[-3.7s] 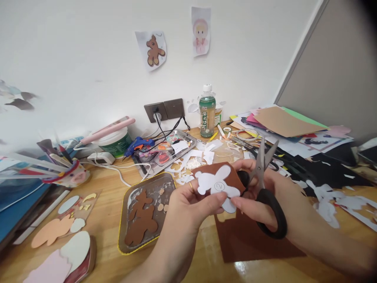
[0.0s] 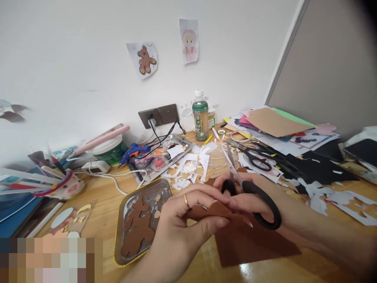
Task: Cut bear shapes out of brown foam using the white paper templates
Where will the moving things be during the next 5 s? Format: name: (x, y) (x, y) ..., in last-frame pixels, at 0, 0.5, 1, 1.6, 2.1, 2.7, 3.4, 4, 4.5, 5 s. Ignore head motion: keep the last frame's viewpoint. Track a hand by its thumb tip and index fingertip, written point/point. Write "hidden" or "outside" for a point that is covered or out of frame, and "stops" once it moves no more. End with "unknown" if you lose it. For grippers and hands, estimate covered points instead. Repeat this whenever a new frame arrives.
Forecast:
black-handled scissors: (244, 187) (258, 189) (248, 184) (241, 183) (270, 208) (265, 214) (265, 211) (265, 209) (269, 214) (270, 214)
white bear template with brown foam piece: (217, 212) (215, 208) (212, 207) (214, 210) (204, 207) (201, 215) (200, 215) (203, 215) (202, 218) (202, 218)
left hand: (230, 217)/(232, 218) (225, 211)/(219, 203) (222, 213)/(226, 196) (223, 210)/(232, 203) (224, 210)/(218, 203) (221, 215)/(212, 203) (217, 214)/(209, 206) (221, 216)/(209, 207) (219, 220)/(214, 215) (221, 219)/(214, 213)
right hand: (223, 200)/(214, 189) (232, 203)/(227, 185) (224, 195)/(221, 181) (227, 195)/(220, 190) (249, 212)/(235, 190) (268, 203)/(242, 199) (265, 196)/(240, 195) (257, 203)/(239, 191) (278, 198)/(248, 201) (291, 196)/(251, 198)

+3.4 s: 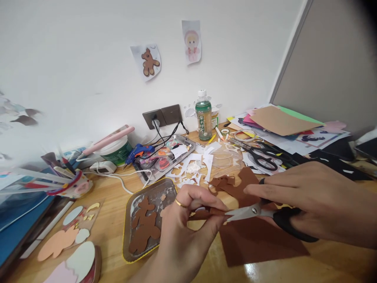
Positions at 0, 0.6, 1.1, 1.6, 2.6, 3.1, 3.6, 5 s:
black-handled scissors: (271, 211) (271, 208) (276, 214) (277, 213) (271, 209) (266, 198) (260, 187) (249, 190)
white bear template with brown foam piece: (206, 213) (209, 214) (208, 216) (208, 217) (204, 214) (207, 210) (217, 207) (207, 192)
left hand: (223, 213)/(215, 204) (226, 214)/(215, 206) (225, 219)/(220, 214) (227, 217)/(220, 211) (229, 217)/(211, 205) (234, 213)/(211, 201) (234, 210)/(216, 194) (211, 187)/(211, 181)
right hand: (271, 196)/(245, 194) (262, 202)/(245, 190) (284, 198)/(254, 200) (298, 195)/(257, 197) (278, 194)/(252, 190) unknown

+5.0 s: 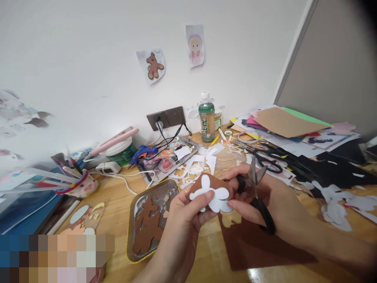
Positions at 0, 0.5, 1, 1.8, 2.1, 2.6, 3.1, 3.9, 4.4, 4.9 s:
black-handled scissors: (253, 193) (253, 191) (245, 206) (244, 217) (245, 216) (247, 215) (248, 213) (250, 212) (250, 214) (248, 209)
white bear template with brown foam piece: (211, 194) (218, 205) (220, 207) (218, 211) (218, 211) (216, 213) (216, 214) (208, 208) (210, 209) (207, 196)
left hand: (215, 189)/(214, 183) (228, 208)/(218, 195) (220, 195)/(211, 193) (218, 194)/(209, 196) (219, 194)/(211, 193) (217, 193)/(211, 194) (221, 196)/(212, 195) (215, 190)/(209, 191) (218, 193)/(212, 194) (215, 189)/(211, 187)
right hand: (228, 204)/(227, 181) (227, 201)/(226, 184) (227, 219)/(226, 222) (222, 226)/(232, 234) unknown

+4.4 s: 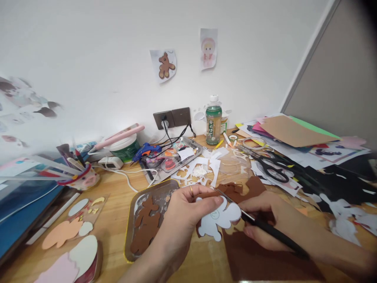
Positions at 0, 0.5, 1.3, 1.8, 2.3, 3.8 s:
black-handled scissors: (257, 222) (254, 217) (246, 227) (244, 227) hidden (249, 223)
white bear template with brown foam piece: (217, 214) (214, 200) (200, 198) (201, 201) (201, 199) (205, 190)
left hand: (226, 198)/(219, 198) (223, 194)/(219, 191) (216, 192)/(212, 191) (218, 194)/(212, 196) (219, 194)/(214, 195) (221, 196)/(219, 197)
right hand: (249, 230)/(249, 238) (244, 224)/(245, 232) (229, 233)/(228, 234) (227, 230)/(215, 223) unknown

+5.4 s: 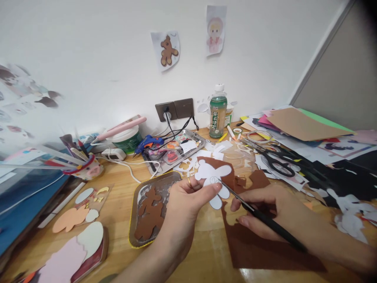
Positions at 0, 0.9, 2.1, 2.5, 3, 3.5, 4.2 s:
white bear template with brown foam piece: (213, 180) (218, 183) (218, 189) (218, 189) (219, 189) (224, 192) (224, 194)
left hand: (222, 184)/(219, 184) (226, 187)/(230, 192) (226, 187)/(224, 190) (225, 187)/(224, 188) (225, 187)/(225, 189) (225, 186)/(226, 184) (226, 188)/(225, 186)

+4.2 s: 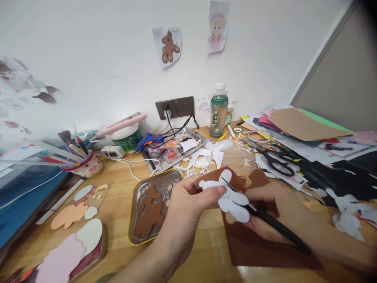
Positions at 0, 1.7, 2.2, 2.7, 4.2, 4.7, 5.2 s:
white bear template with brown foam piece: (224, 193) (235, 196) (237, 197) (236, 197) (239, 198) (240, 198) (237, 200)
left hand: (227, 186)/(226, 185) (229, 185)/(225, 189) (229, 187)/(224, 193) (227, 187)/(223, 201) (226, 184)/(224, 191) (226, 184)/(223, 190) (224, 183)/(221, 190)

